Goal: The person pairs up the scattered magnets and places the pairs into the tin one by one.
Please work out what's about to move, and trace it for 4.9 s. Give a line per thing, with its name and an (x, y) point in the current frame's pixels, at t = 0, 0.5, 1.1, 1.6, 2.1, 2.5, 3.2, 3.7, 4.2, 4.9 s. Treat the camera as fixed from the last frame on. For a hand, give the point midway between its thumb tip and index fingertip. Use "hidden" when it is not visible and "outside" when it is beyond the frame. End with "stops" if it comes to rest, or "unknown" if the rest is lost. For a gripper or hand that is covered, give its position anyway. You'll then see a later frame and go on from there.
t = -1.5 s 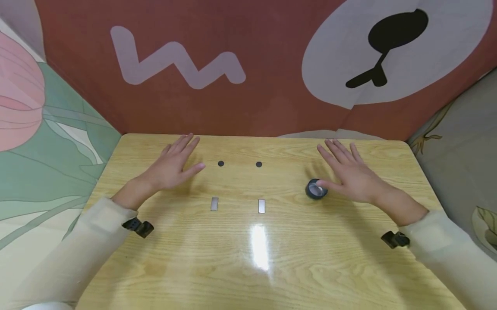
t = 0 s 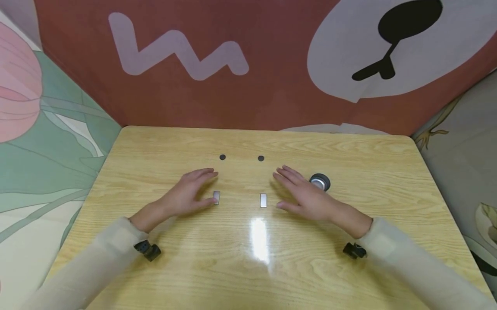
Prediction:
silver rectangular magnet: (217, 198) (217, 198) (216, 198) (217, 197) (220, 197) (227, 196) (233, 194) (235, 191) (236, 190) (242, 187)
silver rectangular magnet: (263, 200) (263, 200) (263, 200) (263, 200) (264, 200) (262, 199) (259, 195) (258, 191) (257, 190) (255, 188)
left hand: (219, 187) (218, 195) (218, 198) (218, 198) (222, 197) (228, 196) (235, 194) (237, 192) (238, 190) (243, 189)
right hand: (277, 189) (271, 195) (267, 200) (267, 201) (267, 201) (265, 201) (263, 197) (260, 193) (260, 191) (258, 189)

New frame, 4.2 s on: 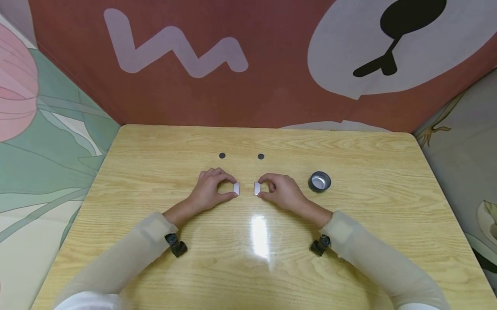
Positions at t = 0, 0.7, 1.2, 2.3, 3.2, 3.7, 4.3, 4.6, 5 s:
silver rectangular magnet: (236, 189) (242, 186) (244, 186) stops
left hand: (238, 189) (243, 187) (246, 187) (247, 186) stops
right hand: (260, 190) (258, 188) (257, 187) (255, 187) (256, 186) (259, 184) (267, 177) (275, 172) (289, 170)

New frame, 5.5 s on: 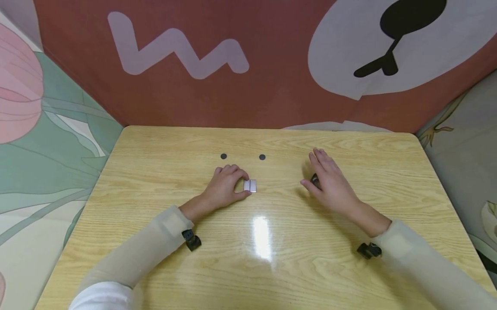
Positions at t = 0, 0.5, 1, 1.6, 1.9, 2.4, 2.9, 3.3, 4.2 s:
left hand: (251, 187) (251, 187) (251, 187) (251, 187) (251, 187) (252, 187) (250, 181) (250, 180) (253, 177)
right hand: (309, 168) (323, 172) (326, 174) (325, 176) unknown

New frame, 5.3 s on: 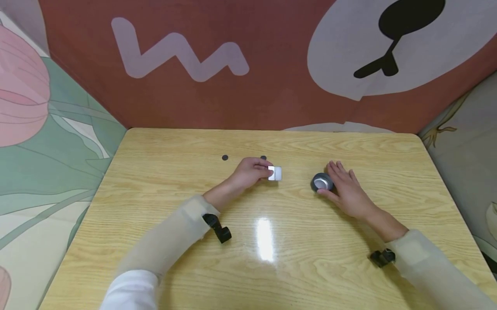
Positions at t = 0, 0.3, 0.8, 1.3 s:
silver rectangular magnet: (272, 173) (282, 172) (299, 174) (311, 175)
silver rectangular magnet: (278, 174) (289, 173) (306, 174) (318, 175)
left hand: (276, 171) (286, 169) (303, 170) (316, 172)

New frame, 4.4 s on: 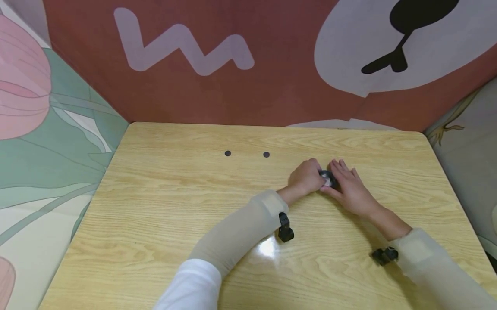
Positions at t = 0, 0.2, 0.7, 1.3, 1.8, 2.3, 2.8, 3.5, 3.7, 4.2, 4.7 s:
left hand: (325, 178) (324, 177) (327, 174) (321, 166) (317, 157) unknown

